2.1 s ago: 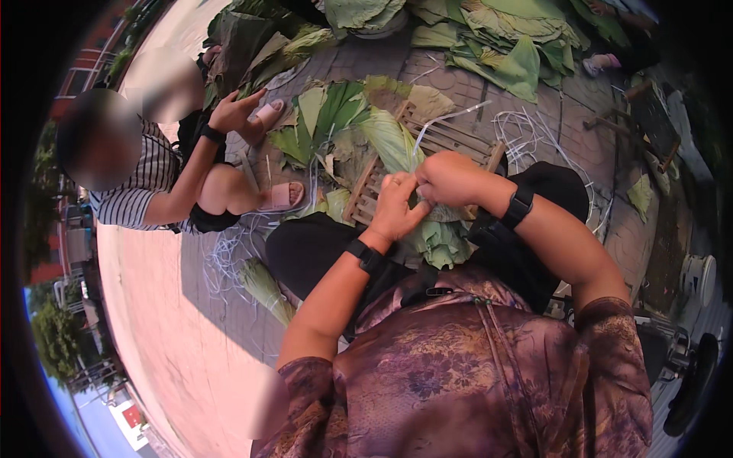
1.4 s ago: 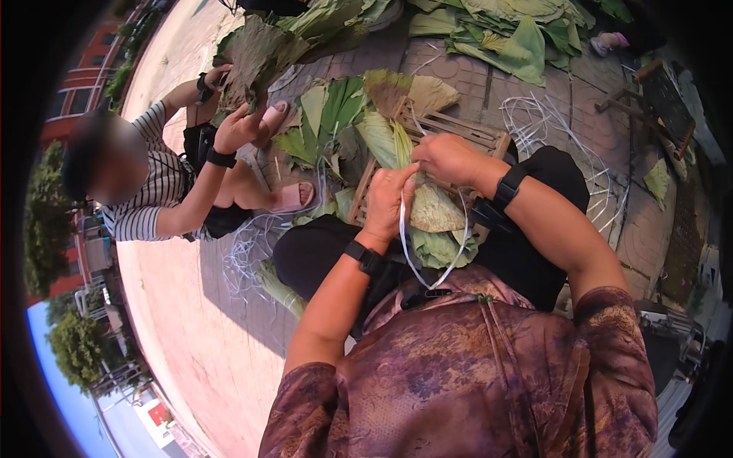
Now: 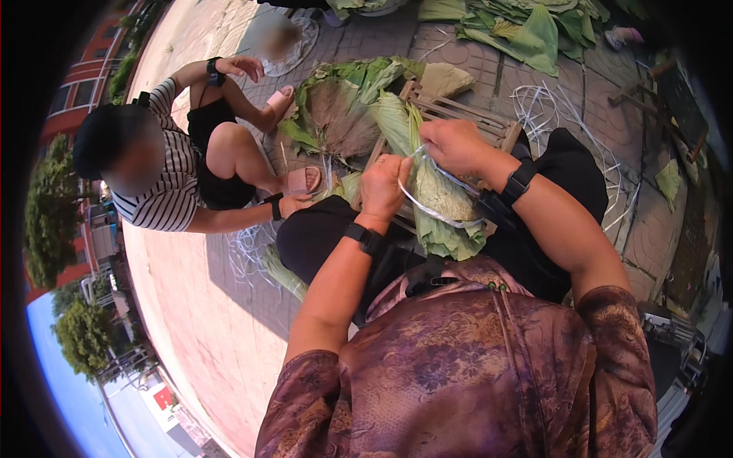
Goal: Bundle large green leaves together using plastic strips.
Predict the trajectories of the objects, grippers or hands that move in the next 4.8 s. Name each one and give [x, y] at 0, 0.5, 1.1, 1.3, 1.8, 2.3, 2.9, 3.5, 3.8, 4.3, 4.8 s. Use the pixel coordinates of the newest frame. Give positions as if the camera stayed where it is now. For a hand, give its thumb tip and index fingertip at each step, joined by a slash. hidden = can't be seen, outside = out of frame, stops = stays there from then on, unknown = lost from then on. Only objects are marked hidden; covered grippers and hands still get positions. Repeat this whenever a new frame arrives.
rolled green leaf bundle: [428, 181] [436, 176] [437, 173] [437, 175] [439, 173] [441, 176] [440, 176] [439, 180] [429, 168] [438, 146] [199, 214]
white plastic strip: [415, 200] [427, 180] [431, 159] [430, 146] [438, 157] [439, 170] [434, 162] [434, 158] [427, 151] [446, 142] [224, 253]
left hand: [411, 162]/[404, 166] [405, 132]/[426, 147] [434, 159]/[438, 154] [434, 161]/[438, 157] [422, 150]/[425, 148] [431, 167]/[427, 161] [427, 157]/[421, 158] [429, 163]/[423, 168] [417, 170]/[408, 176] [454, 166]/[431, 155] [228, 248]/[193, 248]
right hand: [432, 148]/[430, 147] [455, 152]/[452, 147] [435, 139]/[429, 127] [437, 146]/[432, 136] [453, 166]/[458, 165] [432, 145]/[422, 140] [439, 155]/[435, 151] [439, 144]/[437, 136] [459, 115]/[457, 110] [460, 152]/[452, 143] [416, 143]/[388, 104]

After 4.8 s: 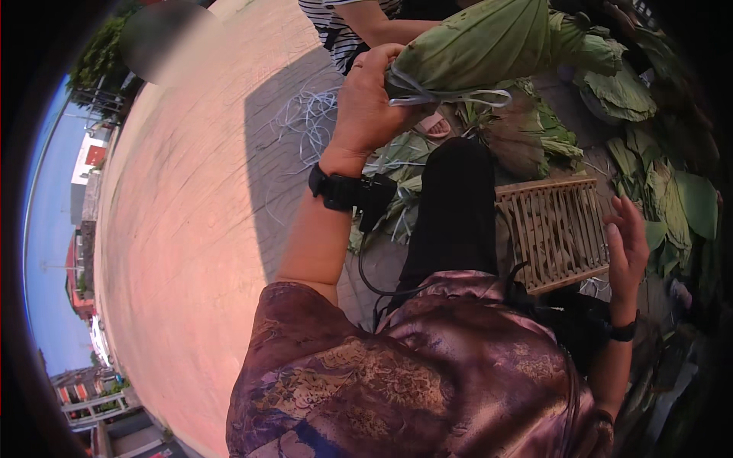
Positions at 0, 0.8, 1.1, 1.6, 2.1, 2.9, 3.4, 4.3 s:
rolled green leaf bundle: [470, 55] [359, 173] hidden hidden hidden hidden hidden hidden
white plastic strip: hidden hidden hidden [569, 227] [569, 227] [567, 224] [547, 223] hidden
left hand: [436, 100]/[413, 56] [383, 203]/[391, 199] [392, 139]/[392, 130] [537, 206]/[557, 182] [528, 214]/[554, 183] [535, 216]/[555, 187] [536, 218]/[557, 191] [551, 200]/[556, 182]
right hand: [616, 228]/[627, 198] [673, 299]/[682, 292] [623, 316]/[625, 316] [582, 304]/[584, 299] [581, 274]/[581, 268] [568, 249]/[565, 246] [550, 247]/[548, 246] unknown

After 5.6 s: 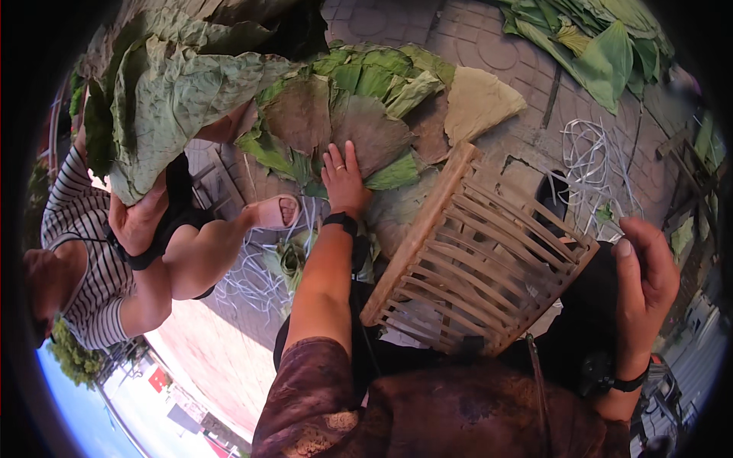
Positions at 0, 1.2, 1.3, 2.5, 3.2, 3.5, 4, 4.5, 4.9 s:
white plastic strip: hidden hidden hidden hidden [524, 337] [530, 281] [644, 389] [459, 295] [610, 223]
bunch of green and tan leaves: [344, 114] [348, 100] [350, 99] [500, 220] [514, 222] [499, 215] [525, 245] [507, 218] [503, 201]
left hand: [369, 181]/[348, 139] [360, 150]/[343, 128] [355, 148]/[341, 128] [444, 292]/[452, 275] [458, 282]/[450, 259] [457, 293]/[432, 272] [485, 299]/[479, 280] [468, 258]/[460, 241] [501, 276]/[497, 239]
right hand: [630, 243]/[629, 226] [619, 246]/[619, 228] [620, 246]/[620, 228] [658, 232]/[658, 217] [509, 317]/[502, 311] [516, 280]/[508, 267] [633, 307]/[651, 277] [528, 276]/[520, 251] [611, 240]/[618, 212]

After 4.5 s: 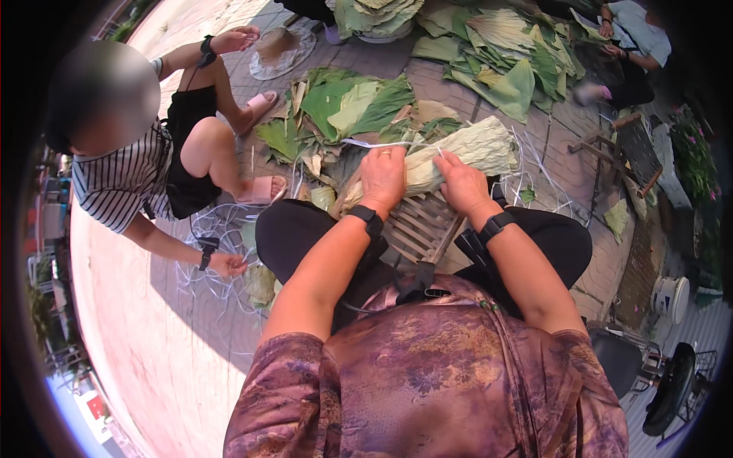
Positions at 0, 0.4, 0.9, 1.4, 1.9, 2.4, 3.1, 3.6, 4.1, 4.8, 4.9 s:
white plastic strip: [395, 144] [458, 92] [481, 179] [506, 157] [537, 130] [402, 149] [410, 185] [422, 171] [395, 187] [403, 151] [394, 128]
bunch of green and tan leaves: [433, 163] [430, 151] [431, 129] [424, 142] [446, 146] [449, 193] [431, 146] [403, 205] [466, 172] [403, 199] [401, 194]
left hand: [405, 168]/[399, 153] [432, 194]/[422, 154] [419, 155]/[408, 141] [432, 171]/[435, 158] [415, 188]/[410, 163] [418, 208]/[423, 163] [410, 186]/[405, 156] [375, 191]/[400, 179] [408, 199]/[433, 157] [383, 169]/[403, 152] [391, 159]/[405, 138]
right hand: [448, 178]/[438, 159] [494, 138]/[497, 128] [444, 164]/[439, 170] [448, 165]/[440, 164] [527, 133]/[537, 117] [439, 168]/[439, 164] [435, 203]/[435, 204] [498, 150]/[503, 152] [467, 192]/[463, 182] [404, 183]/[408, 182] [406, 177]/[413, 176]

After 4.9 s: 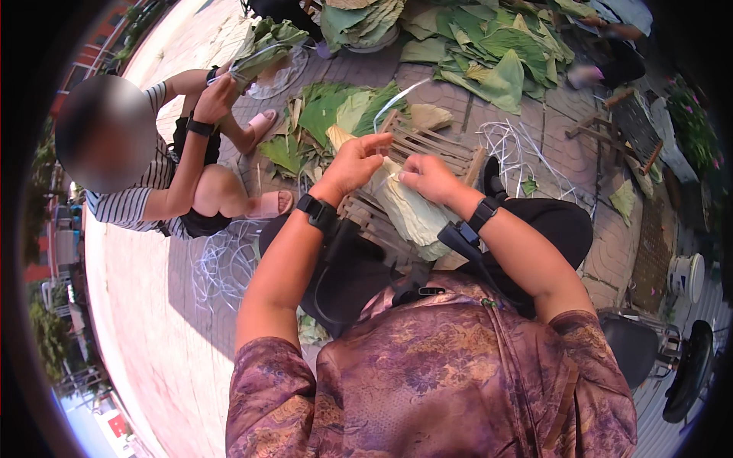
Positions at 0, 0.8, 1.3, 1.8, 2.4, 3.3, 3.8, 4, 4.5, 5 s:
white plastic strip: [383, 132] [420, 154] [431, 165] [379, 150] [378, 164] [413, 157] [381, 164] [373, 179] [377, 170] [381, 175]
bunch of green and tan leaves: [395, 195] [406, 182] [418, 197] [416, 205] [389, 180] [411, 177] [390, 185] [381, 198] [388, 199] [387, 197]
left hand: [382, 162]/[394, 141] [409, 160]/[412, 150] [426, 168]/[425, 167] [415, 167]/[412, 153] [403, 156]/[397, 161] [407, 158]/[411, 156] [380, 166]/[380, 165] [379, 170]/[378, 168] [384, 167]/[384, 165] [386, 171]/[386, 168]
right hand: [399, 178]/[406, 176] [427, 149]/[426, 158] [427, 179]/[432, 182] [371, 157]/[366, 117] [405, 153]/[404, 151] [440, 112]/[441, 52] unknown

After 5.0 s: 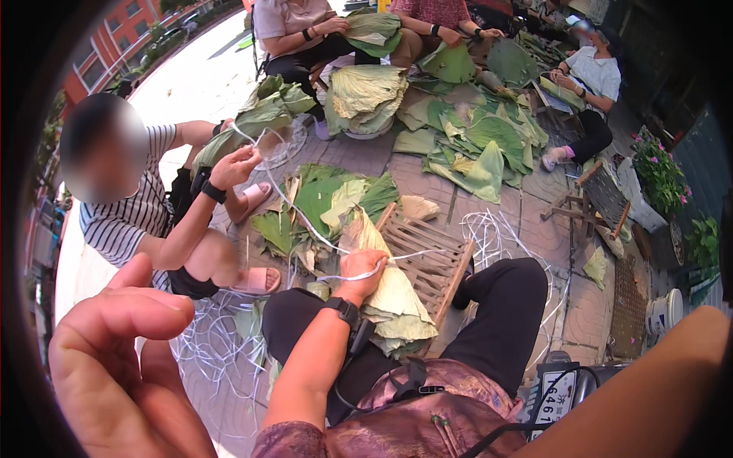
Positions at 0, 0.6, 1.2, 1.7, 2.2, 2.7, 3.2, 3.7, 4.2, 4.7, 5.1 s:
white plastic strip: [381, 263] [384, 265] [388, 258] [390, 252] [386, 249] [393, 252] [394, 250] [396, 251] [389, 241] [375, 246] [397, 257]
bunch of green and tan leaves: [386, 284] [393, 284] [389, 316] [394, 274] [391, 275] [393, 276] [394, 270] [398, 270] [397, 260] [389, 252] [399, 270]
left hand: [386, 259]/[386, 257] [392, 262]/[393, 258] [393, 258]/[395, 255] [397, 250]/[401, 250] [395, 253]/[397, 257] [398, 258]/[397, 254] [394, 245]/[388, 238] [398, 247]/[390, 242] [394, 241]/[390, 241] [367, 243]/[361, 250] [397, 236]/[397, 248]
right hand: [349, 316]/[341, 304] [331, 323]/[324, 311] [373, 287]/[364, 275] [420, 255]/[420, 252] [410, 263]/[414, 262] [401, 253]/[394, 245] [401, 245]/[393, 241] [407, 247]/[403, 244] [410, 237]/[408, 233] [415, 232]/[413, 229] [413, 248]/[411, 246]

